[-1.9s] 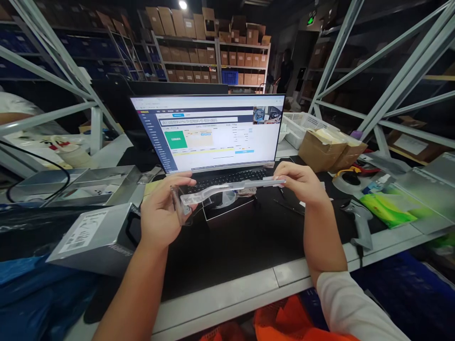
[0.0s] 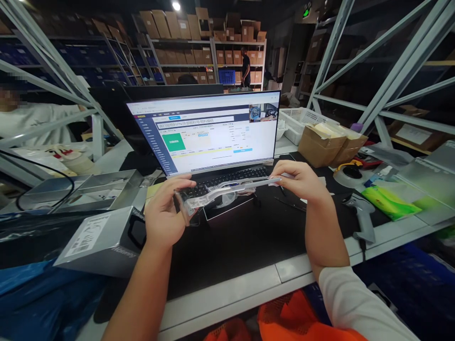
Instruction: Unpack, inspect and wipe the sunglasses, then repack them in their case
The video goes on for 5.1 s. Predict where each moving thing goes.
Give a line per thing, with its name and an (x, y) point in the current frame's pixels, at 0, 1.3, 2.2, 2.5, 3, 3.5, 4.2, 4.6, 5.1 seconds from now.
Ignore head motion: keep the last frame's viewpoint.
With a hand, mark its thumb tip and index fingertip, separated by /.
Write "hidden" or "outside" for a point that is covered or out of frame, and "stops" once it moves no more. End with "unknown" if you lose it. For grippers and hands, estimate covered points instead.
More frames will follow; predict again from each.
clear-framed glasses: (227, 189) (227, 194) (238, 206) (216, 182) (234, 187) (216, 184) (172, 171) (165, 170) (237, 198)
white tissue wrap: hidden hidden (284, 202) (247, 178) (234, 190) (220, 186) (219, 193) (238, 204) (269, 222)
left hand: (200, 199)/(192, 186) (202, 199)/(195, 186) (222, 212)/(219, 194) (204, 189)/(204, 179) (224, 198)/(219, 185) (211, 189)/(208, 181) (171, 183)/(169, 172) (166, 185)/(162, 170) (228, 214)/(231, 200)
right hand: (271, 178)/(272, 183) (270, 175)/(274, 178) (253, 197)/(261, 199) (240, 182)/(238, 180) (247, 186)/(242, 187) (235, 184)/(227, 185) (218, 179)/(220, 182) unknown

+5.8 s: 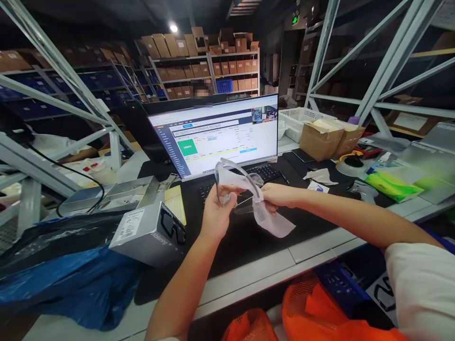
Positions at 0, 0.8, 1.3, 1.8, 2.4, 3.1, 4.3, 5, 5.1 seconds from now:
clear-framed glasses: (238, 185) (235, 188) (229, 190) (233, 185) (245, 189) (245, 192) (242, 183) (236, 187) (236, 187)
white tissue wrap: (269, 214) (251, 200) (246, 200) (245, 194) (245, 183) (245, 186) (250, 195) (240, 202) (239, 205)
left hand: (234, 192)/(234, 189) (233, 190)/(225, 185) (228, 190)/(225, 177) (236, 189)/(231, 175) (246, 195)/(238, 195) (242, 195)/(232, 196) (234, 194)/(234, 198) (231, 193)/(227, 199) (232, 194)/(228, 200)
right hand: (255, 201)/(268, 206) (244, 189)/(254, 193) (251, 195)/(258, 195) (243, 182)/(252, 187) (241, 196)/(246, 199) (244, 196)/(252, 201) (245, 176)/(254, 184) (241, 181)/(248, 188) (242, 182)/(248, 189)

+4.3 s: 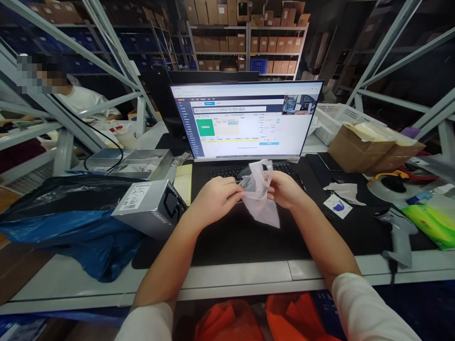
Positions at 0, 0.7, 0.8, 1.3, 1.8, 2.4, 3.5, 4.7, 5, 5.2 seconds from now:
clear-framed glasses: (255, 182) (247, 185) (247, 185) (248, 181) (248, 197) hidden (314, 200) (251, 180) (252, 187) (252, 192)
white tissue wrap: (261, 199) (248, 203) (246, 206) (252, 198) (245, 219) (287, 199) (304, 201) (254, 181) (254, 187) (253, 193)
grey pouch with blue drawstring: (274, 178) (274, 178) (274, 178) (274, 178) (274, 178) (270, 179) (270, 239) (225, 186) (227, 192) (228, 193)
left hand: (244, 193)/(243, 196) (241, 192)/(234, 195) (241, 193)/(236, 197) (238, 187)/(235, 192) (249, 188)/(251, 189) (267, 175)/(260, 180) (260, 223)/(272, 201) (227, 186)/(240, 168) (224, 190)/(240, 182) (230, 196)/(242, 197)
right hand: (260, 176)/(268, 187) (254, 180)/(260, 189) (255, 180)/(259, 189) (268, 168)/(269, 182) (235, 207)/(238, 207) (276, 177)/(278, 184) (380, 203)/(304, 182) (269, 178)/(254, 181) (266, 178)/(263, 188) (262, 184)/(260, 195)

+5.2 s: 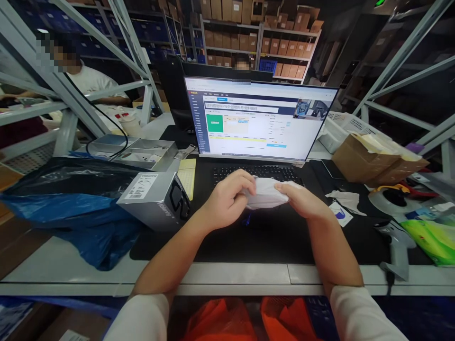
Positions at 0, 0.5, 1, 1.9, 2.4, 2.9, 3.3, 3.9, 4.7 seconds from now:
white tissue wrap: (264, 193) (262, 193) (276, 198) hidden hidden hidden hidden hidden hidden
grey pouch with blue drawstring: (243, 191) (245, 197) (254, 197) (251, 193) (253, 197) (236, 235) (248, 231) (295, 227) (308, 218)
black glasses case: hidden hidden hidden hidden hidden (254, 207) (254, 207) (267, 192) (269, 199)
left hand: (241, 194)/(255, 196) (236, 191)/(247, 193) (258, 199)/(259, 181) (248, 182)/(240, 176) (235, 186)/(248, 178) (224, 215)/(207, 226) (221, 202)/(213, 215) (267, 190)/(261, 192) (255, 203)/(239, 218)
right hand: (273, 185)/(269, 196) (270, 184)/(273, 201) (267, 190)/(270, 205) (263, 202)/(262, 186) (278, 203)/(283, 210) (276, 204)/(277, 200) (297, 215)/(293, 212) (314, 219)/(311, 218) (331, 219)/(324, 220)

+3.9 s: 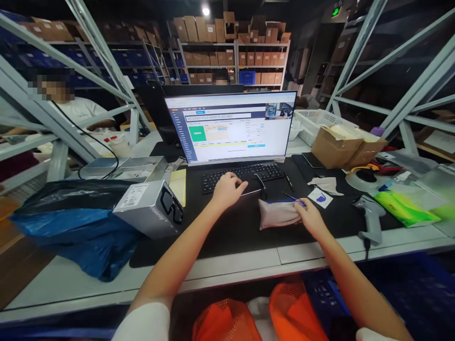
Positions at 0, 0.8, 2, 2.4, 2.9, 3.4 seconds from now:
grey pouch with blue drawstring: (279, 214) (290, 204) (295, 209) stops
black glasses case: (247, 186) (241, 187) (235, 225) (230, 228) stops
small plastic packet with metal clip: hidden hidden (234, 228) (231, 230) (229, 236) (228, 236)
left hand: (248, 184)/(244, 187) (232, 193)/(219, 207) (230, 239)/(226, 225) (232, 245)/(227, 228) (232, 245)/(226, 232) (233, 245)/(227, 235)
right hand: (293, 204)/(292, 204) (308, 201)/(305, 205) (285, 214)/(283, 204) (240, 228)/(238, 221) (233, 232)/(237, 229) (233, 235)/(232, 232)

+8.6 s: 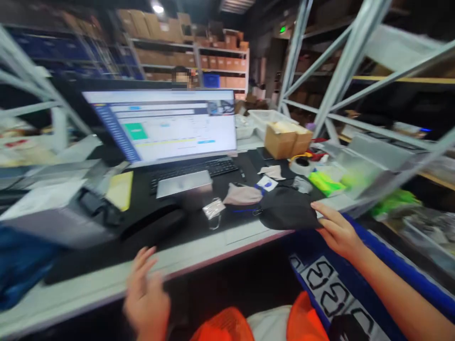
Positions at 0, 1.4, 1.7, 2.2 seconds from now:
black glasses case: (288, 209) (195, 224) (182, 225) (170, 237)
left hand: (183, 259)/(182, 246) (174, 236)/(178, 241) (174, 239)/(170, 247) (159, 239)/(146, 257)
right hand: (318, 226)/(314, 228) (216, 225)/(218, 225) (181, 243)/(178, 209) (173, 255)/(174, 221)

